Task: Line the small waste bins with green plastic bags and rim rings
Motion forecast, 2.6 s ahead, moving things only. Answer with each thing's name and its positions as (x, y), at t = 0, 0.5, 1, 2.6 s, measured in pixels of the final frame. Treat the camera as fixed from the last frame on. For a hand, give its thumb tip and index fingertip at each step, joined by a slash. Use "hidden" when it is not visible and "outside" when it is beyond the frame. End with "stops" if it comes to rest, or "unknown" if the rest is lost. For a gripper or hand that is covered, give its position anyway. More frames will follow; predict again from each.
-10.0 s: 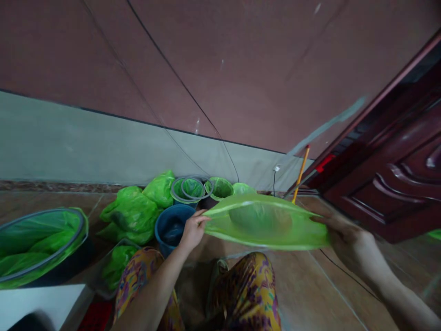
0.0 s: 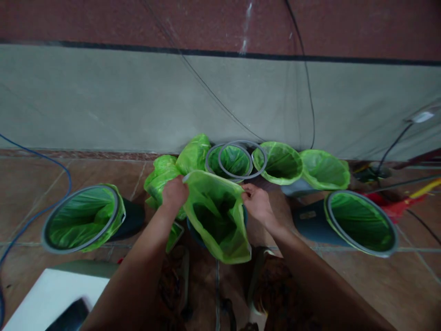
left hand: (185, 184)/(183, 182) (197, 198)/(193, 193) (214, 219)/(215, 215) (206, 188)/(207, 191)
right hand: (245, 194)/(240, 189) (248, 211)/(246, 212) (230, 217)/(225, 217) (233, 189)/(233, 194)

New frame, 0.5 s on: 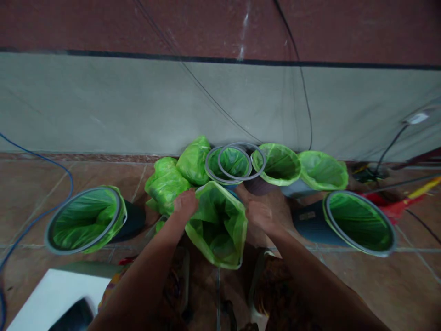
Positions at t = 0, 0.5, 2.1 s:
left hand: (197, 200)/(192, 195) (213, 220)/(214, 216) (205, 189)/(206, 193)
right hand: (246, 211)/(244, 212) (229, 218)/(224, 218) (231, 190)/(232, 195)

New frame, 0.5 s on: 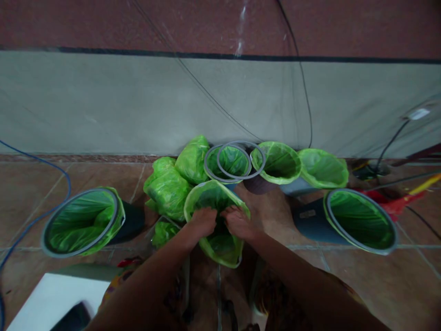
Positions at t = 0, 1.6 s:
left hand: (213, 220)/(214, 216) (205, 189)/(206, 192)
right hand: (229, 218)/(224, 218) (231, 190)/(232, 195)

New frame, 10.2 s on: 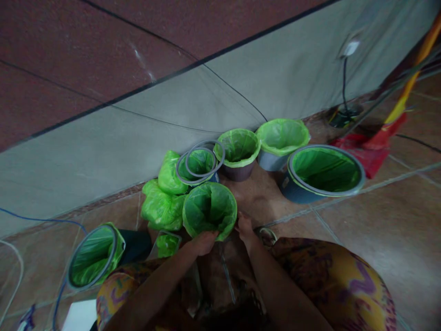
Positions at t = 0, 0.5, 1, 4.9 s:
left hand: (213, 247)/(221, 237) (229, 220)/(232, 211) (226, 222)/(228, 222) unknown
right hand: (238, 211)/(234, 216) (239, 209)/(234, 216) (236, 212)/(232, 219) (246, 204)/(239, 207)

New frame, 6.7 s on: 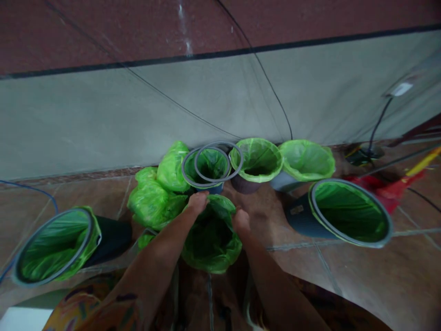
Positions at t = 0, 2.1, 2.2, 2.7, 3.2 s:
left hand: (210, 202)/(209, 196) (200, 209)/(198, 191) (200, 208)/(195, 191) (209, 199)/(210, 197) (201, 206)/(201, 190)
right hand: (235, 216)/(235, 211) (235, 215)/(236, 212) (238, 222)/(244, 217) (221, 198)/(220, 198) (238, 211)/(239, 210)

